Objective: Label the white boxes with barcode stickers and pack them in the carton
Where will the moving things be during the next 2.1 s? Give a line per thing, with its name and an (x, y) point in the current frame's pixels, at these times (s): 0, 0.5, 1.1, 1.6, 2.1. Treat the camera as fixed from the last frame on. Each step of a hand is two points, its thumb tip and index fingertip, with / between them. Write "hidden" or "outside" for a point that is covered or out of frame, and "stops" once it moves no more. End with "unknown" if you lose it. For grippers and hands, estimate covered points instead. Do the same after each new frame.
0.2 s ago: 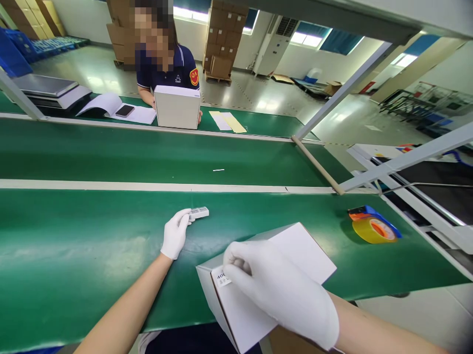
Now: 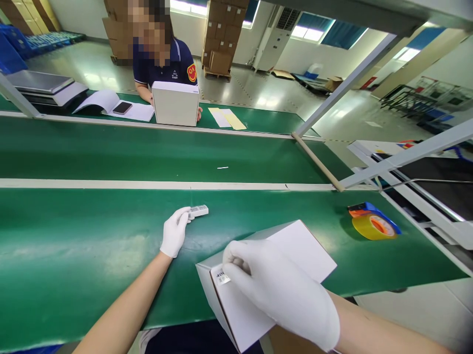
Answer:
white cardboard box: (262, 283) (262, 283) (262, 283) (262, 290) (272, 292)
right hand: (240, 265)/(243, 277) (239, 265)/(245, 277) (229, 323)/(221, 265) (291, 327)/(257, 251) (296, 302)/(270, 258)

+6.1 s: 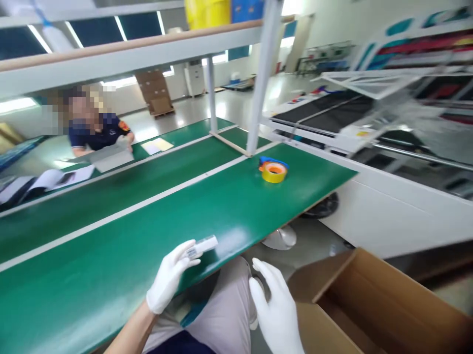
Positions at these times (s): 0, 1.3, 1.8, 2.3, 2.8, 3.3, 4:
white cardboard box: hidden outside (3, 301) (104, 262) (138, 251) (102, 256) (102, 256)
strip of barcode stickers: (202, 247) (100, 289) (90, 318) (42, 343) (78, 246) (116, 236) (115, 239)
small barcode sticker: hidden hidden outside (98, 225) (145, 170) (91, 243) (96, 254)
left hand: (185, 256)/(190, 244) (103, 297)/(125, 269) (68, 349)/(90, 311) outside/(31, 343) (54, 261)/(72, 250) (101, 243)/(114, 237) (97, 247)/(111, 242)
right hand: (257, 282)/(255, 266) (100, 280)/(96, 288) (20, 306)/outside (130, 261)/(96, 224) (154, 191)/(145, 174) (99, 234)/(99, 239) (108, 244)/(102, 252)

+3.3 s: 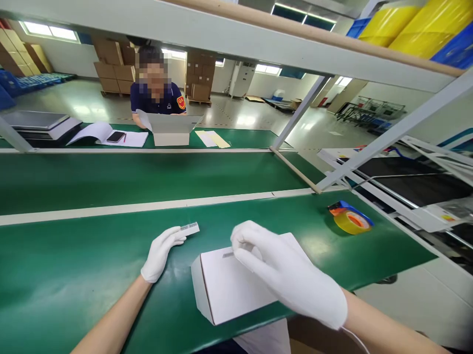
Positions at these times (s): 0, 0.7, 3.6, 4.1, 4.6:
white cardboard box: (244, 279) (244, 279) hidden outside outside
small barcode sticker: (228, 255) (213, 263) hidden hidden hidden
right hand: (242, 248)/(245, 256) (228, 256)/(229, 266) unknown

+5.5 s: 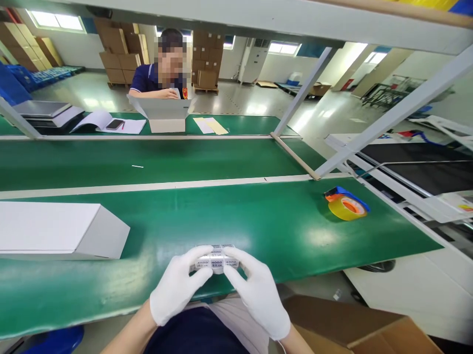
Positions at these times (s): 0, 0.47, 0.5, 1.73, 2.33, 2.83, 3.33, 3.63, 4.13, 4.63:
white cardboard box: (63, 231) (63, 231) (63, 231) (63, 231) (63, 231) (64, 237) (185, 233) (220, 249) stops
strip of barcode stickers: (216, 260) (211, 263) (211, 263) (205, 261) (200, 255) (162, 280) (101, 297) (145, 208) (185, 210) (185, 210)
small barcode sticker: hidden hidden hidden hidden hidden (42, 199) (191, 197) (216, 220) (200, 235) (193, 245)
left hand: (208, 267)/(214, 250) (205, 262)/(210, 260) (204, 262)/(210, 260) (213, 268)/(216, 252) (205, 274)/(205, 248) (152, 307)/(157, 272) (72, 306)/(91, 282) (127, 218)/(136, 206) (171, 213)/(177, 206) (171, 213)/(177, 206)
right hand: (229, 265)/(221, 250) (225, 261)/(221, 259) (224, 261)/(221, 260) (222, 257)/(215, 253) (214, 254)/(204, 255) (70, 252)/(54, 197) (216, 241)/(191, 195) (262, 261)/(222, 219) (211, 227)/(215, 237) (207, 239)/(201, 246)

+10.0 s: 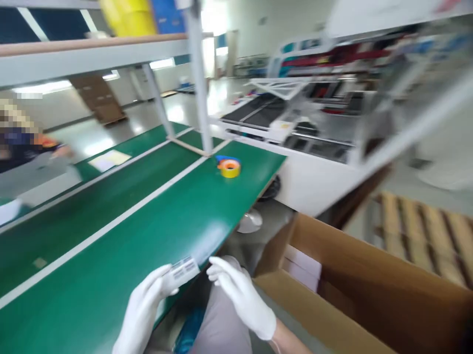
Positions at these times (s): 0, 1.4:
strip of barcode stickers: (182, 272) (138, 308)
left hand: (160, 276)/(171, 268) (139, 316)/(147, 297)

